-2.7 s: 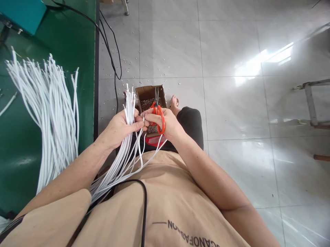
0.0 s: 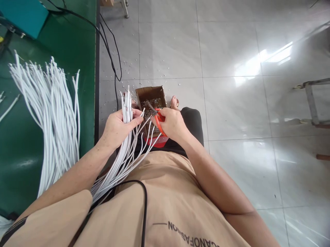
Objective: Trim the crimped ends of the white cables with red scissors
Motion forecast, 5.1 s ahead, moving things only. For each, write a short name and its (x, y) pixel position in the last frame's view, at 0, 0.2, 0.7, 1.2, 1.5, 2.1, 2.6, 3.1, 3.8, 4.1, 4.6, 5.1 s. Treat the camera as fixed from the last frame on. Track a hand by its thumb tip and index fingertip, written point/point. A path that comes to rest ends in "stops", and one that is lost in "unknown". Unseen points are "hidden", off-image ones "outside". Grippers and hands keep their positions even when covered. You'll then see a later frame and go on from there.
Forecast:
red-handled scissors: (157, 115) (160, 109) (159, 110) (155, 113) (152, 114) (158, 116) (153, 120) (153, 121) (156, 112) (164, 107) (154, 113) (151, 120)
right hand: (152, 117)/(156, 123) (148, 111)/(146, 113) (146, 111)/(145, 113) unknown

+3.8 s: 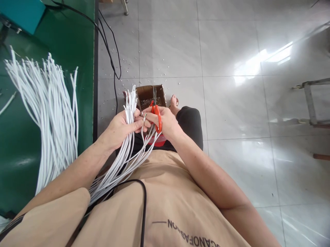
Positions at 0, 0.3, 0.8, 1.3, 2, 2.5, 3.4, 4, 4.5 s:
red-handled scissors: (156, 110) (164, 106) (153, 112) (151, 119) (152, 120) (159, 111) (140, 110) (154, 110) (156, 109)
left hand: (148, 121)/(138, 117) (147, 120)/(146, 116) (145, 118)/(138, 115) stops
right hand: (143, 114)/(144, 117) (154, 104)/(151, 107) (143, 111)/(145, 117) (152, 121)/(156, 126) (152, 122)/(155, 125) (145, 115)/(144, 114) (135, 110)/(141, 117) (139, 109)/(142, 114) (143, 109)/(142, 113)

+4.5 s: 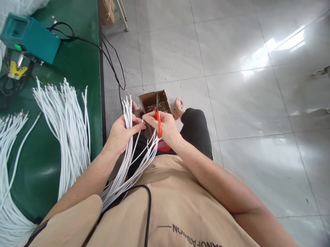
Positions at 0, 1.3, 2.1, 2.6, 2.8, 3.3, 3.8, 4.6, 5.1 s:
red-handled scissors: (158, 116) (159, 115) (159, 116) (159, 109) (153, 110) (153, 112) (150, 120) (150, 123) (156, 113)
left hand: (146, 125)/(137, 121) (146, 123)/(137, 120) (146, 124)/(136, 122) (141, 117)/(143, 118) (143, 119)/(142, 120) (146, 121)/(133, 121) stops
right hand: (145, 117)/(145, 121) (147, 118)/(145, 119) (145, 118)/(146, 122) (150, 109)/(147, 108) (141, 111)/(141, 110) (139, 113)/(139, 114) (149, 123)/(153, 126) (151, 124)/(154, 127) (145, 118)/(144, 119)

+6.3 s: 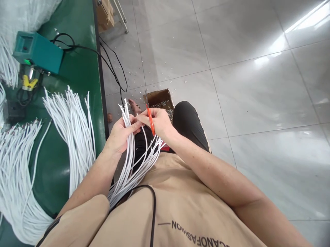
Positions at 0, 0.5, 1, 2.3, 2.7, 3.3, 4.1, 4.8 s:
red-handled scissors: (150, 113) (151, 120) (152, 122) (153, 114) (157, 116) (150, 120) (153, 125) (156, 116)
left hand: (144, 123)/(135, 121) (144, 124)/(132, 121) (143, 124)/(134, 120) (145, 125)/(132, 124) (146, 127)/(133, 125) (141, 124)/(134, 119) (143, 125)/(141, 123) (145, 124)/(143, 126)
right hand: (137, 116)/(141, 119) (151, 122)/(155, 125) (155, 124)/(158, 126) (141, 118)/(142, 123) (146, 119)/(145, 121) (149, 122)/(149, 125) (156, 122)/(158, 126) (145, 114)/(147, 117)

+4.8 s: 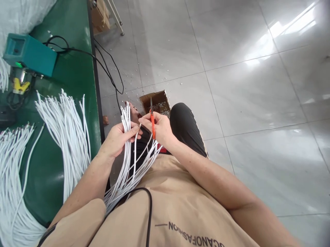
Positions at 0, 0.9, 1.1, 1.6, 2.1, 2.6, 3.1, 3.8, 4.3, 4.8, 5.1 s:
red-handled scissors: (152, 118) (146, 118) (147, 120) (146, 125) (146, 125) (150, 118) (150, 117) (154, 115) (153, 111) (148, 114) (145, 122)
left hand: (141, 126)/(139, 129) (139, 123)/(133, 119) (139, 124)/(130, 118) (138, 124)/(128, 119) (136, 124)/(130, 120) (138, 126)/(128, 120) (138, 126)/(130, 121) (141, 126)/(131, 121) (140, 127)/(136, 122) (137, 124)/(126, 123) (135, 124)/(125, 123)
right hand: (141, 117)/(143, 120) (136, 118)/(143, 125) (146, 122)/(151, 126) (147, 126)/(152, 128) (148, 127)/(151, 129) (142, 121)/(143, 123) (139, 122)/(137, 124) (141, 115)/(141, 120) (142, 108)/(141, 110) (136, 117)/(139, 123) (144, 124)/(148, 128)

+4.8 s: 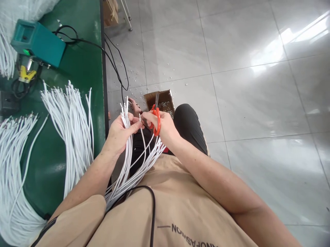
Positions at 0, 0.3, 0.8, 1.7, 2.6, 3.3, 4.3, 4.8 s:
red-handled scissors: (156, 113) (151, 121) (152, 124) (158, 114) (160, 116) (155, 117) (150, 122) (150, 123)
right hand: (144, 115)/(146, 122) (150, 123)/(154, 127) (154, 126)/(158, 127) (142, 118)/(145, 120) (148, 116)/(149, 120) (146, 116)/(142, 115) (148, 124)/(154, 129) (151, 125)/(154, 129)

